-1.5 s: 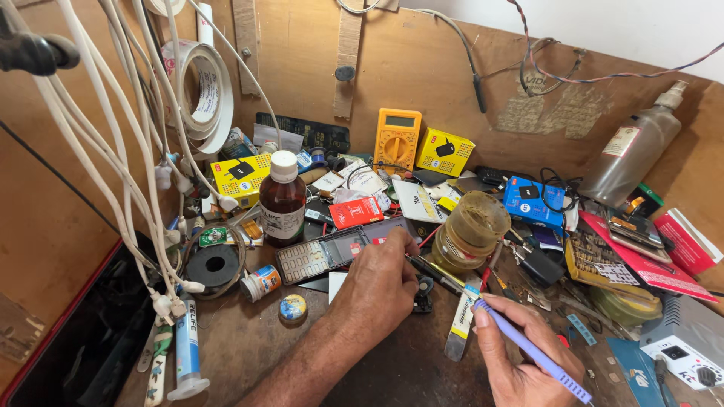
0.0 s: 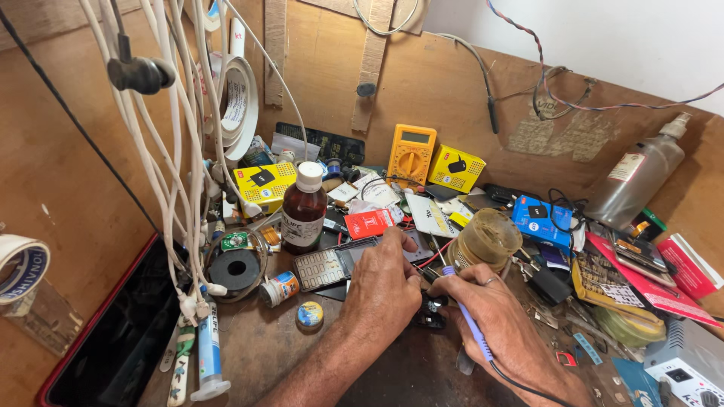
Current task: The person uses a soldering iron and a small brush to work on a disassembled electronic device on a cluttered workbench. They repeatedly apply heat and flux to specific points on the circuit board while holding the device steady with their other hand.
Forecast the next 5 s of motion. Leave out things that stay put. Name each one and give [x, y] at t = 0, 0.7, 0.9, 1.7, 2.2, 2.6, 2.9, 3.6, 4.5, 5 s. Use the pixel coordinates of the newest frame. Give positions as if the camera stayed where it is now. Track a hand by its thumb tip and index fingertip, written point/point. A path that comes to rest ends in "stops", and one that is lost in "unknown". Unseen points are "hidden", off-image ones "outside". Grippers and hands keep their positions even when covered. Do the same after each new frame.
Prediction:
purple-handled soldering iron: [467, 313] [471, 306] [488, 313] [499, 346] [495, 354] [544, 335] [546, 342] [554, 344] [491, 324] [476, 330]
small round phone speaker: hidden [442, 303] [432, 309] [448, 335] [448, 335] [448, 335] [448, 335] hidden [401, 255] [402, 257]
left hand: [413, 275]/[408, 251] [413, 274]/[408, 249] [413, 274]/[409, 249] [430, 295]/[431, 264] [426, 289]/[426, 262] [423, 291]/[427, 265] [424, 290]/[428, 268] [449, 348]/[464, 326] [404, 253]/[407, 244] [402, 253]/[405, 243]
right hand: [446, 314]/[436, 289] [447, 313]/[443, 283] [460, 316]/[459, 293] [459, 337]/[469, 313] [449, 348]/[469, 322] [498, 307]/[513, 294] [502, 308]/[518, 299] [515, 308]/[530, 302] [466, 311]/[475, 291] [454, 313]/[458, 297]

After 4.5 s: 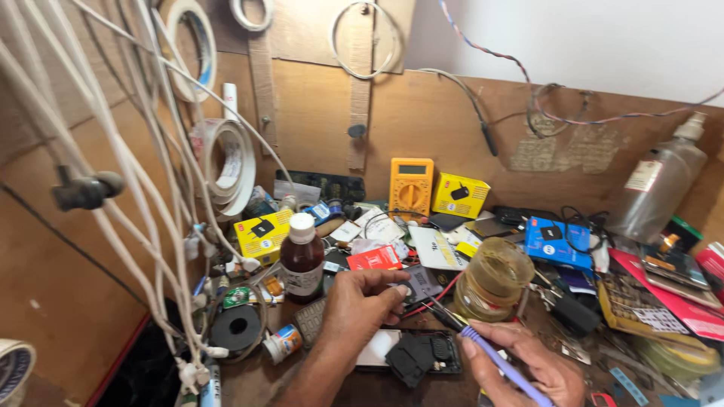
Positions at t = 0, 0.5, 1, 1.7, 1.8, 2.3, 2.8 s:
purple-handled soldering iron: [499, 361] [484, 369] [480, 370] [483, 371] [495, 370] [503, 363] [498, 362]
right hand: [472, 348]/[479, 326] [460, 350]/[462, 334] [453, 345]/[459, 331] [457, 349]/[463, 334] [467, 348]/[474, 331] stops

